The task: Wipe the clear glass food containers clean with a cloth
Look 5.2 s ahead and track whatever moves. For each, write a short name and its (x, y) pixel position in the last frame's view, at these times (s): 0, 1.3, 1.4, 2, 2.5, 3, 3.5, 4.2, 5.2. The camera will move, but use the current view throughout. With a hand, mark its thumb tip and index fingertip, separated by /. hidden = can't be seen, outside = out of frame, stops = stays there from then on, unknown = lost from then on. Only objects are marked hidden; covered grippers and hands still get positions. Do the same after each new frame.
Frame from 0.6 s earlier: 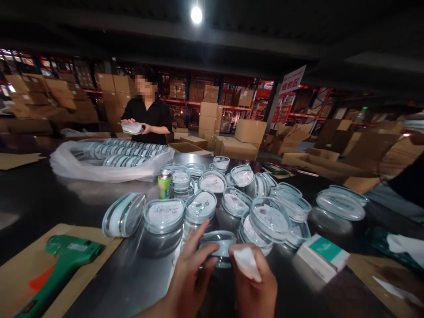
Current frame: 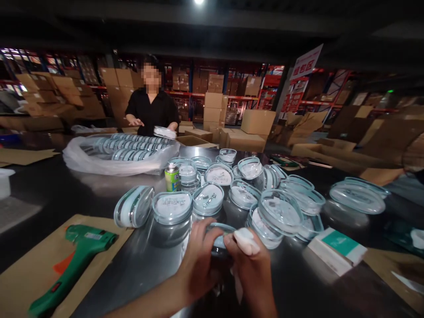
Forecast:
white wiping cloth: (244, 243) (247, 235) (246, 236) (255, 243) (250, 236) (253, 249) (245, 233) (237, 234) (255, 239)
clear glass food container with lid: (219, 240) (217, 235) (216, 235) (232, 243) (225, 238) (230, 239) (224, 231) (224, 235) (220, 239)
left hand: (218, 257)/(224, 237) (216, 243)/(214, 248) (217, 246)/(215, 247) (239, 267)/(230, 248) (229, 252)/(224, 252) (225, 248)/(231, 236) (206, 247)/(213, 233) (225, 252)/(230, 222) (202, 254)/(202, 230)
right hand: (227, 237)/(234, 244) (232, 230)/(240, 239) (231, 230)/(239, 239) (238, 237)/(246, 250) (235, 232)/(244, 241) (234, 239)/(241, 251) (223, 228)/(233, 233) (221, 233)/(230, 235) (245, 225)/(244, 232)

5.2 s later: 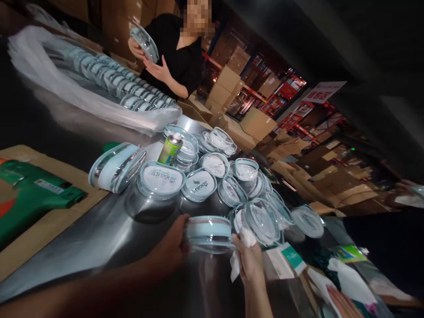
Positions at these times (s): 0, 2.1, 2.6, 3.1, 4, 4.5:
white wiping cloth: (244, 245) hidden hidden (220, 222) (242, 243) (251, 245)
clear glass food container with lid: (161, 181) (161, 181) (161, 181) (166, 179) (207, 232) (217, 246)

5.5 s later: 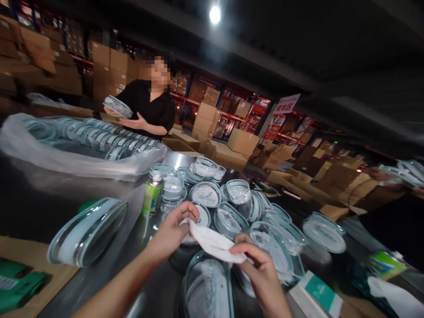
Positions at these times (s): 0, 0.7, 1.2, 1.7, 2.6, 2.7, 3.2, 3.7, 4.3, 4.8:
white wiping cloth: (215, 244) (185, 268) (225, 258) (216, 255) (211, 259) (209, 258) (232, 273) (214, 267) (231, 269) (214, 284)
right hand: (239, 255)/(234, 254) (211, 314)/(212, 306) (239, 255)/(235, 248) (228, 262)/(223, 253) (216, 262)/(217, 253) (216, 263)/(216, 255) (267, 262)/(265, 259) (245, 279)/(239, 275) (263, 279)/(267, 271) (256, 284)/(262, 255)

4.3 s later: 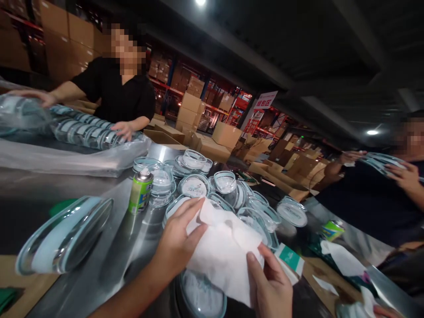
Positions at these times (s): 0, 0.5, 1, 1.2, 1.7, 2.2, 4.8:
white wiping cloth: (224, 250) (210, 265) (222, 262) (224, 263) (224, 265) (219, 265) (218, 284)
left hand: (203, 220)/(206, 201) (191, 220)/(204, 207) (198, 231)/(208, 201) (203, 233)/(209, 203) (202, 228)/(207, 202) (201, 219)/(208, 214) unknown
right hand: (250, 253)/(253, 247) (245, 259)/(248, 235) (256, 261)/(266, 248) (256, 263)/(265, 250) (258, 262)/(264, 246) (249, 266)/(252, 248) (235, 259)/(222, 246)

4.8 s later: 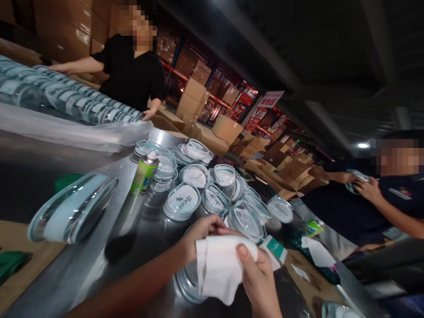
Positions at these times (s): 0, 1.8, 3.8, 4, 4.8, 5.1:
white wiping cloth: (221, 265) (245, 241) (230, 243) (227, 238) (212, 216) (208, 217)
green spray can: (144, 174) (144, 174) (151, 176) (166, 186) (189, 240) (185, 236)
right hand: (238, 245)/(226, 233) (263, 254)/(244, 247) (240, 231)/(231, 224) unknown

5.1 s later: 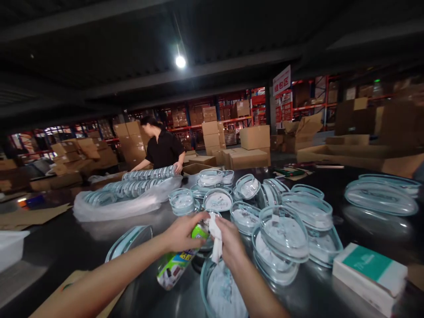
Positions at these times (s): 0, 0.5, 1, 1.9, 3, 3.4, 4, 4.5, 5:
white wiping cloth: (215, 235) (218, 237) (218, 235) (216, 232) (225, 233) (229, 233) (272, 284) (216, 279) (218, 280)
green spray can: (184, 254) (183, 251) (183, 252) (169, 254) (179, 245) (165, 211) (153, 214) stops
left hand: (202, 240)/(210, 219) (207, 243)/(211, 225) (202, 249)/(212, 218) (186, 236)/(198, 209) (197, 238)/(207, 208) (173, 199)/(167, 188) (183, 217)/(165, 194) outside/(214, 244) outside/(219, 251)

